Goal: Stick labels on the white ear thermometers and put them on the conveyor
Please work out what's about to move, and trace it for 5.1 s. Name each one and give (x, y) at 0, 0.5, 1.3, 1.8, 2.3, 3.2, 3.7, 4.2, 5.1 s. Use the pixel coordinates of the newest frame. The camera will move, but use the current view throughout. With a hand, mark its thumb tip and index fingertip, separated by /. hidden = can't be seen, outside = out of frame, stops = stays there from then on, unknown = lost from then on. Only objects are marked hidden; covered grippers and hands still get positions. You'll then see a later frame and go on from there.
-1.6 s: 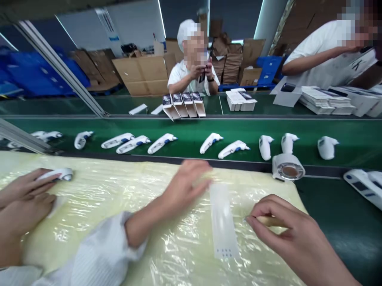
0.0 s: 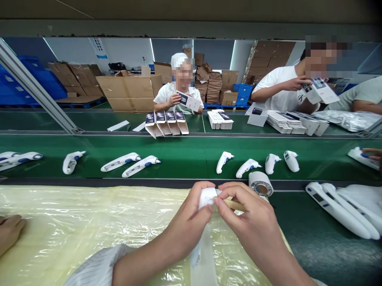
white ear thermometer: (203, 213) (204, 214) (203, 214) (212, 165) (311, 172) stops
white ear thermometer: (72, 161) (72, 161) (72, 161) (72, 161) (72, 161) (72, 161) (72, 161) (99, 174) (201, 221)
tan-handled label picking tool: (235, 205) (236, 205) (238, 204) (278, 203) (271, 206) outside outside (238, 252) (235, 208)
left hand: (211, 203)/(214, 191) (210, 202)/(214, 192) (209, 200)/(213, 193) (220, 151)/(216, 150) (177, 156)/(181, 153) outside/(216, 259) outside/(217, 261) unknown
right hand: (220, 198)/(218, 203) (220, 199)/(218, 205) (225, 197)/(223, 203) (255, 193)/(257, 195) (247, 199)/(248, 197) (227, 279)/outside (224, 280)/outside (219, 245)/(225, 259) (221, 201)/(218, 207)

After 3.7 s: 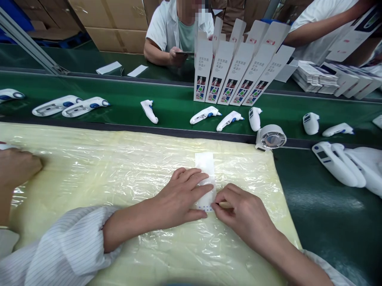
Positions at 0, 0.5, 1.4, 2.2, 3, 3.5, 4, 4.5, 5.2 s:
white ear thermometer: (149, 110) (162, 119) (211, 151) (213, 152) (200, 126) (212, 107) stops
white ear thermometer: (56, 106) (56, 106) (56, 106) (56, 106) (56, 106) (56, 106) (157, 111) (197, 179) (197, 179)
tan-handled label picking tool: (225, 205) (237, 183) (244, 148) (243, 148) (279, 143) (271, 151) (223, 204) (213, 208) (214, 208)
right hand: (218, 201)/(218, 206) (220, 177)/(224, 188) (229, 141)/(224, 147) (228, 142)/(225, 148) (256, 136)/(254, 139) (249, 147)/(249, 149) (217, 200)/(214, 208) (210, 203)/(208, 211) (208, 205)/(208, 212)

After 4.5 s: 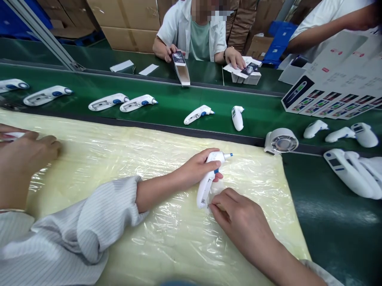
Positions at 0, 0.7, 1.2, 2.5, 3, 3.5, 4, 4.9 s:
white ear thermometer: (208, 176) (207, 176) (212, 174) (231, 173) (228, 173) (159, 99) (172, 99) (214, 102)
tan-handled label picking tool: (220, 207) (220, 208) (244, 183) (241, 173) (244, 173) (254, 172) (248, 175) (229, 209)
left hand: (223, 161)/(223, 152) (223, 163)/(222, 153) (220, 167)/(218, 154) (223, 165)/(225, 157) (220, 162)/(222, 159) (171, 89)/(170, 88) (178, 101)/(180, 97) (217, 218)/(223, 187)
right hand: (217, 203)/(215, 210) (215, 204)/(215, 211) (229, 180)/(231, 188) (228, 166)/(224, 173) (232, 165)/(230, 173) (242, 165)/(238, 170) (238, 173)/(236, 169) (224, 203)/(221, 209)

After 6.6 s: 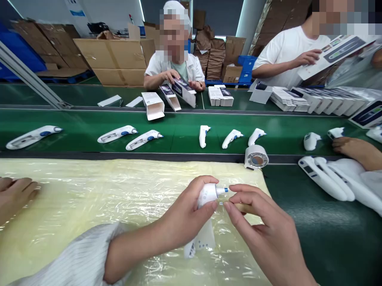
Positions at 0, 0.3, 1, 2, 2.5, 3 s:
white ear thermometer: (202, 208) (212, 212) (217, 216) (204, 138) (222, 144) (222, 144)
tan-handled label picking tool: (242, 208) (240, 205) (240, 206) (239, 223) (239, 230) (214, 239)
left hand: (218, 203)/(218, 186) (219, 203)/(220, 179) (217, 199)/(220, 180) (218, 126)/(214, 123) (208, 228)/(212, 214) (206, 254)/(212, 225)
right hand: (229, 205)/(227, 209) (227, 202)/(224, 205) (225, 200)/(223, 202) unknown

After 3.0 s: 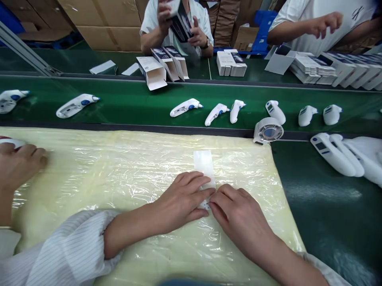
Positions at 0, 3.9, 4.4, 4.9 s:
white ear thermometer: (11, 100) (152, 121) (203, 158) (203, 159)
tan-handled label picking tool: (216, 203) (231, 158) (240, 147) (238, 148)
left hand: (209, 214)/(214, 192) (156, 108)/(154, 96) (218, 148)/(217, 134) (216, 148)/(218, 137)
right hand: (215, 199)/(212, 205) (215, 158)/(216, 166) (223, 143)/(219, 147) (221, 142)/(218, 147)

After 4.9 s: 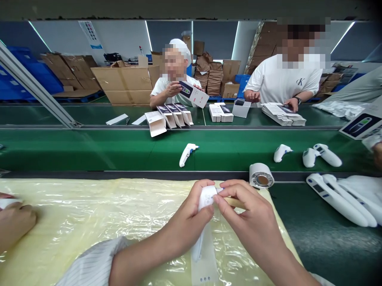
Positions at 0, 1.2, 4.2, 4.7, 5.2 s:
white ear thermometer: (204, 211) (131, 149) (203, 156) stops
white sheet full of small labels: (139, 120) (139, 120) (139, 120) (139, 120) (127, 130)
left hand: (215, 202)/(216, 188) (160, 139)/(157, 139) unknown

